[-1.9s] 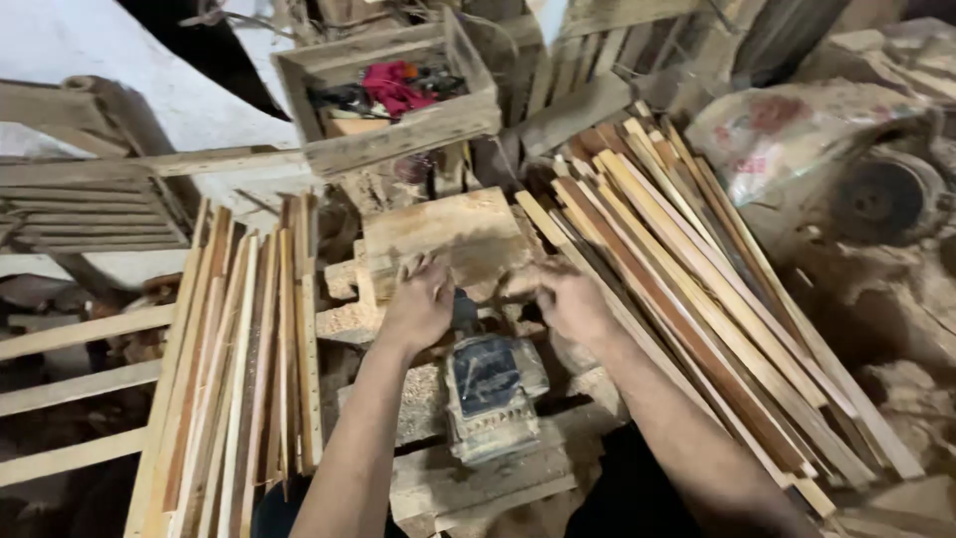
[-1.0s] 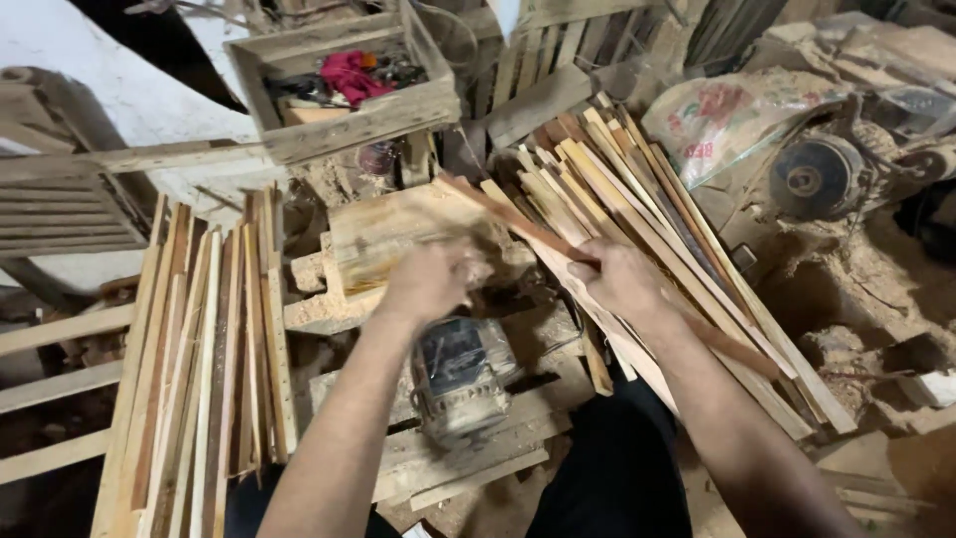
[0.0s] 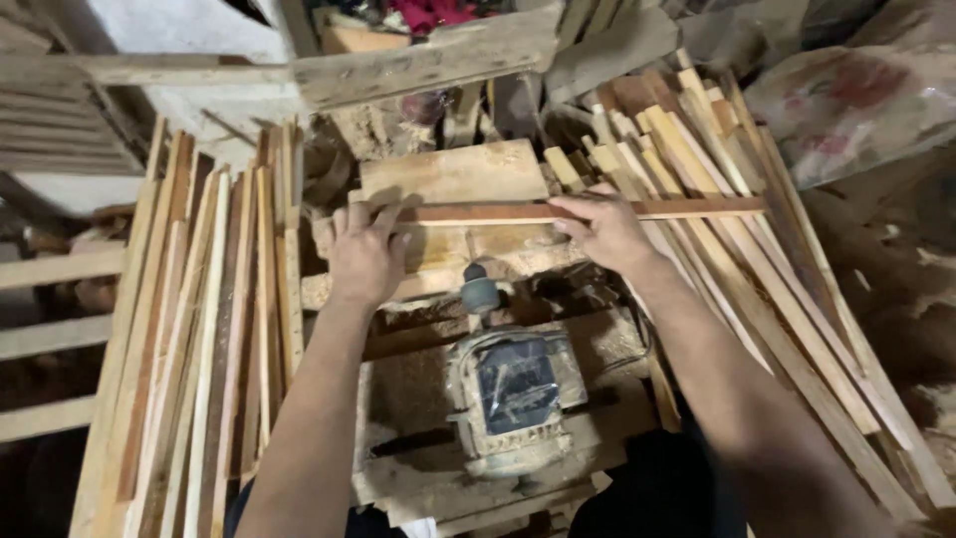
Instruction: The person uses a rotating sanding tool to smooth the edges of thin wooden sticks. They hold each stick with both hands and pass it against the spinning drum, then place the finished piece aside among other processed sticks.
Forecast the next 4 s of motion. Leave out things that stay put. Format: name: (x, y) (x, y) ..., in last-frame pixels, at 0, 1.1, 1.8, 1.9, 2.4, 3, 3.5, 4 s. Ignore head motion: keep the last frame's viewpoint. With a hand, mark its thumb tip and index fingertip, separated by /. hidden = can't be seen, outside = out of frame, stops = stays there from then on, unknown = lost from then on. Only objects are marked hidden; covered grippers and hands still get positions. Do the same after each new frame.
wooden stick with a reddish-brown side: (556, 212) (604, 230) (566, 219) (564, 193) (557, 193) (535, 205) (578, 212) (581, 213)
bunch of pale wooden sticks: (762, 262) (765, 283) (766, 272) (769, 255) (731, 296) (732, 289) (748, 301) (756, 298)
left hand: (408, 241)/(396, 211) (648, 238)/(631, 226) (647, 225)/(644, 204) (637, 188)/(636, 164) (636, 199)/(630, 166) (624, 205)/(624, 184) (669, 228)/(665, 197) (672, 231)/(671, 199)
right hand: (559, 225)/(552, 201) (744, 262)/(790, 257) (747, 270)/(770, 257) (763, 256)/(788, 245) (626, 273)/(653, 242) (664, 266)/(707, 253) (712, 281)/(737, 288) (711, 293)/(717, 290)

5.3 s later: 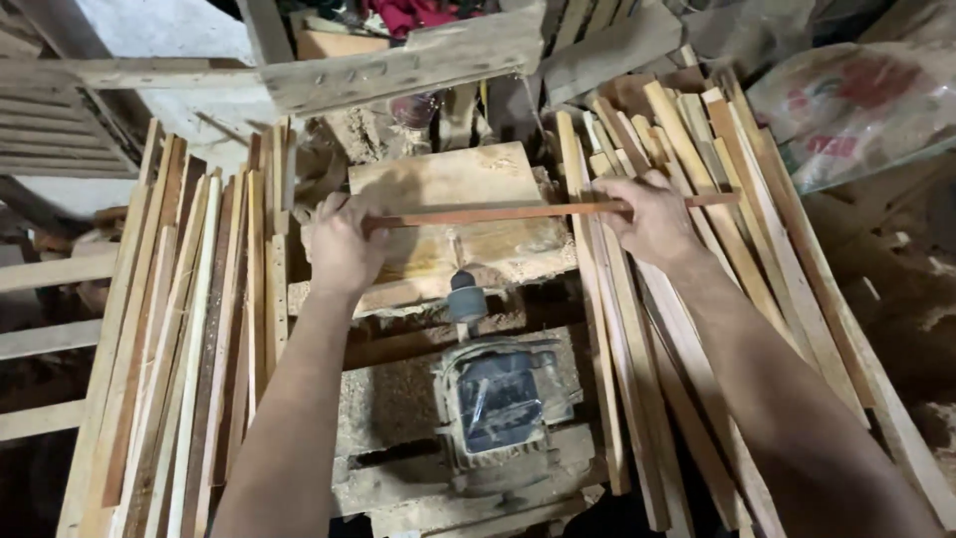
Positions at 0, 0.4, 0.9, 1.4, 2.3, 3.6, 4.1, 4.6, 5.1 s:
wooden stick with a reddish-brown side: (530, 212) (530, 211) (548, 209) (571, 205) (584, 204) stops
left hand: (392, 236)/(385, 220) (405, 239)/(401, 221) (412, 241)/(414, 227) (421, 246)/(422, 228) (433, 245)/(430, 228) stops
right hand: (602, 216)/(601, 189) (570, 218)/(569, 192) (502, 234)/(500, 212) (487, 235)/(490, 212) (490, 233)/(494, 214) (497, 231)/(500, 211) (489, 237)/(495, 215) stops

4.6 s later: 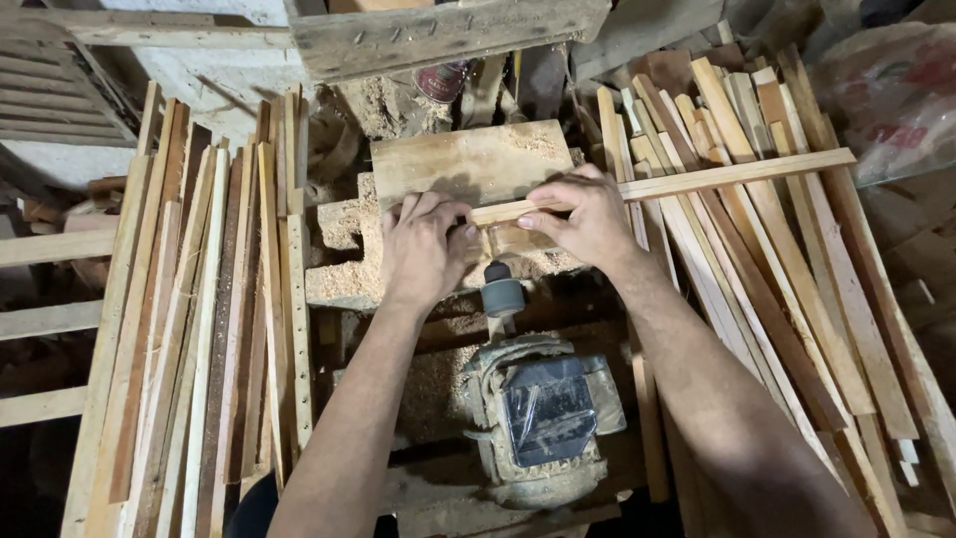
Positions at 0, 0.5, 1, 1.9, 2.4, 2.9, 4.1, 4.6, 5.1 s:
wooden stick with a reddish-brown side: (632, 190) (630, 192) (630, 193) (611, 191) (613, 194) (610, 195) (599, 196) stops

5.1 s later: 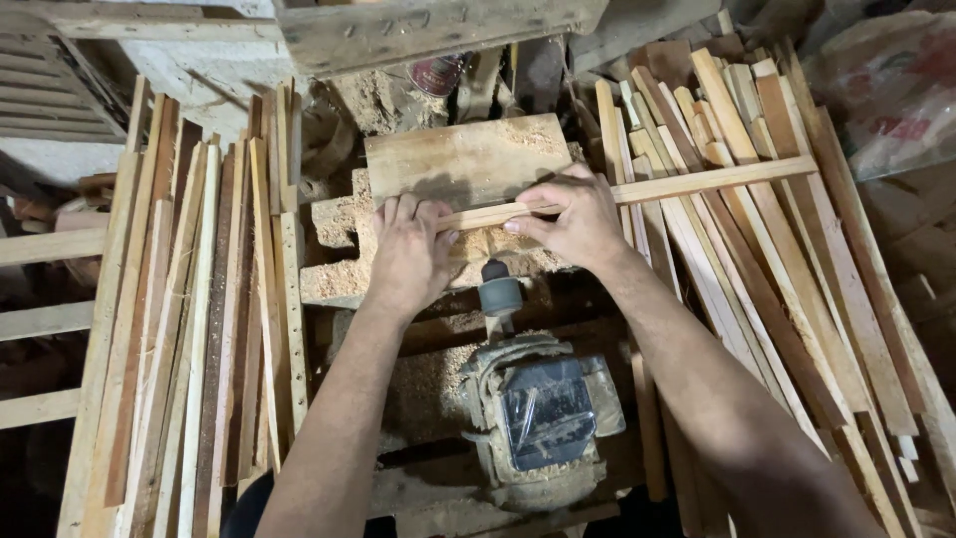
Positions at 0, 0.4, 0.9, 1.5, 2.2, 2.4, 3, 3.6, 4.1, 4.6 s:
wooden stick with a reddish-brown side: (592, 197) (579, 198) (577, 198) (578, 199) (564, 197) (564, 195) (563, 197) (561, 193) (561, 197) (560, 201)
right hand: (513, 227)/(523, 203) (521, 221)/(531, 199) (519, 221)/(531, 200) (520, 225)/(533, 203) (535, 218)/(544, 197) (535, 218)/(545, 198) (532, 222)/(545, 202) (527, 217)/(538, 192) (523, 220)/(535, 200) (524, 223)/(537, 201)

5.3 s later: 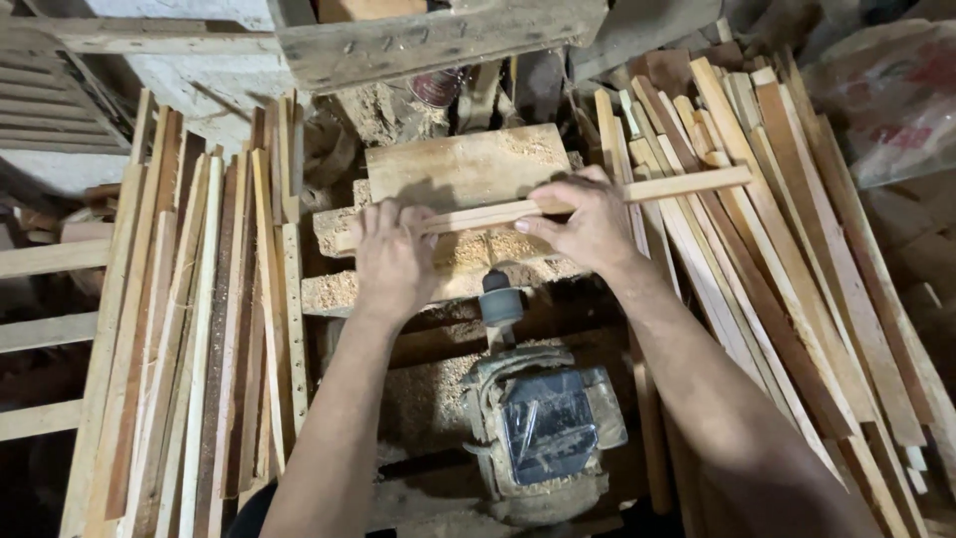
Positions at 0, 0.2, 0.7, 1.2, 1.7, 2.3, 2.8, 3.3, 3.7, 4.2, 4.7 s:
wooden stick with a reddish-brown side: (544, 206) (539, 206) (539, 208) (539, 211) (517, 208) (518, 211) (517, 211) (496, 210) (497, 213) (496, 217) (475, 214)

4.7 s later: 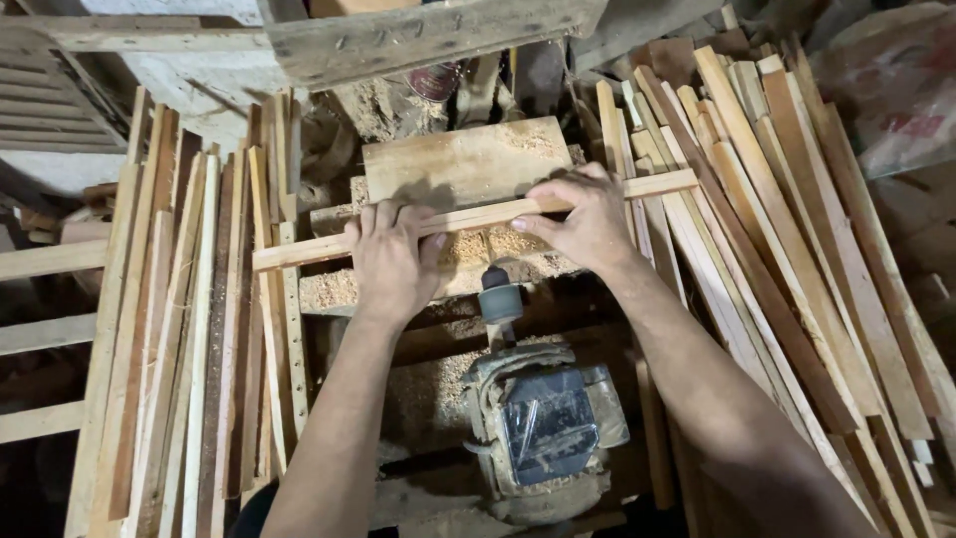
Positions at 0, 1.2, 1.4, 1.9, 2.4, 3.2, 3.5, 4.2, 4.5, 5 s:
wooden stick with a reddish-brown side: (476, 217) (466, 211) (460, 219) (457, 222) (457, 225) (438, 228) (436, 229) (434, 227) (411, 232) (412, 235)

